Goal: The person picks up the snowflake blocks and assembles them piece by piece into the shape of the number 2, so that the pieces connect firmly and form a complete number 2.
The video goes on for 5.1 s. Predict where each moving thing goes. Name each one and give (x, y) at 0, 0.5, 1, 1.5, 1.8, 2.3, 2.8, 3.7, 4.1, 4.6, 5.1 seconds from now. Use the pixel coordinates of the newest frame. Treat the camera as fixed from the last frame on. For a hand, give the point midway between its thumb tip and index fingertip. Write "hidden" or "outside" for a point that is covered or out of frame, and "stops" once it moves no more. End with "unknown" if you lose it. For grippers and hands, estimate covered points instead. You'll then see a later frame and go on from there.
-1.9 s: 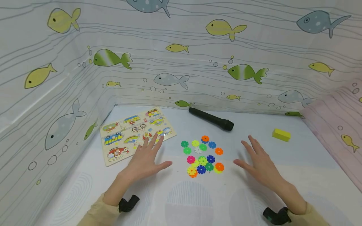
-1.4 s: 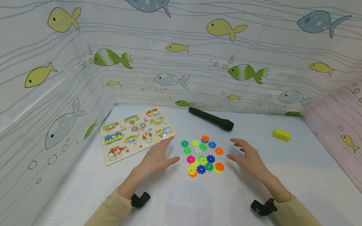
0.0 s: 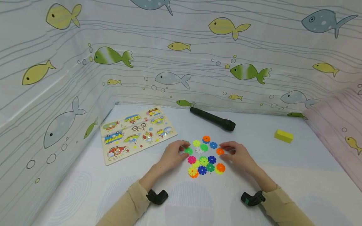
light green snowflake block: (189, 151) (189, 152) (188, 152) (189, 149) (190, 148) (198, 143) stops
orange snowflake block: (221, 151) (221, 151) (221, 153) (221, 153) (222, 152) (212, 140) (208, 144) (205, 146) stops
left hand: (186, 150) (186, 152) (187, 153) (187, 150) (190, 149) (197, 144) stops
right hand: (218, 151) (217, 152) (217, 153) (218, 153) (217, 154) (209, 142) (205, 146) (203, 149) stops

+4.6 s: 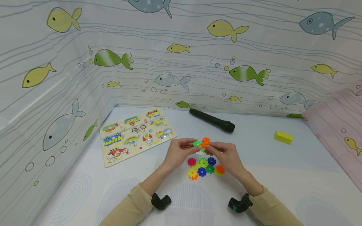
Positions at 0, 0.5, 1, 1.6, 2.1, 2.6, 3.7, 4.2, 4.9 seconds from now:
orange snowflake block: (220, 169) (220, 169) (220, 169) (220, 169) (220, 169) (220, 169) (218, 162) (216, 137) (210, 145)
right hand: (203, 148) (202, 149) (203, 149) (215, 151) (215, 159) (214, 168) (211, 164) (213, 137) (208, 143)

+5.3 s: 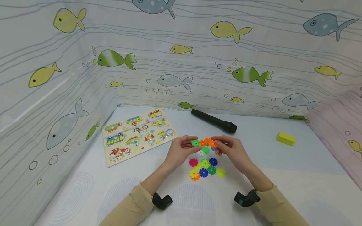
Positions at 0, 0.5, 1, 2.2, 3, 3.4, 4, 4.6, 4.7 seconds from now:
light green snowflake block: (195, 143) (195, 143) (195, 143) (197, 145) (197, 153) (199, 159) (197, 157) stops
orange snowflake block: (203, 143) (202, 143) (202, 143) (203, 144) hidden hidden (200, 151) stops
orange snowflake block: (212, 143) (211, 143) (209, 144) (210, 142) (207, 146) (205, 147) (203, 145) stops
right hand: (210, 141) (209, 142) (208, 143) (207, 143) (206, 146) (205, 147) (215, 136) (214, 145) (213, 146)

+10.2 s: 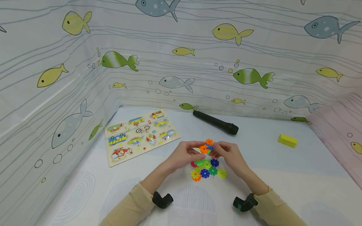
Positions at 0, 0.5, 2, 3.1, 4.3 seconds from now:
light green snowflake block: (199, 163) (194, 157) stops
dark blue snowflake block: (214, 163) (214, 163) (215, 160) (215, 145) (212, 145)
left hand: (202, 150) (198, 144) stops
right hand: (209, 147) (215, 146) (210, 162) (211, 145) (209, 145)

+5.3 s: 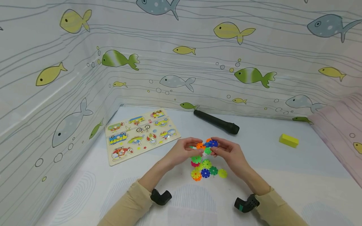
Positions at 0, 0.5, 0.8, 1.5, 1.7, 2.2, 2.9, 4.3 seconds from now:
light green snowflake block: (196, 159) (197, 167) (197, 170) (197, 172) (197, 172) (194, 170) stops
orange snowflake block: (201, 147) (200, 155) (200, 158) (198, 160) (198, 160) (195, 157) stops
dark blue snowflake block: (213, 144) (210, 147) (208, 148) (205, 150) stops
right hand: (209, 143) (206, 147) (205, 149) (204, 151) (205, 150) (214, 151) (205, 163) (208, 163)

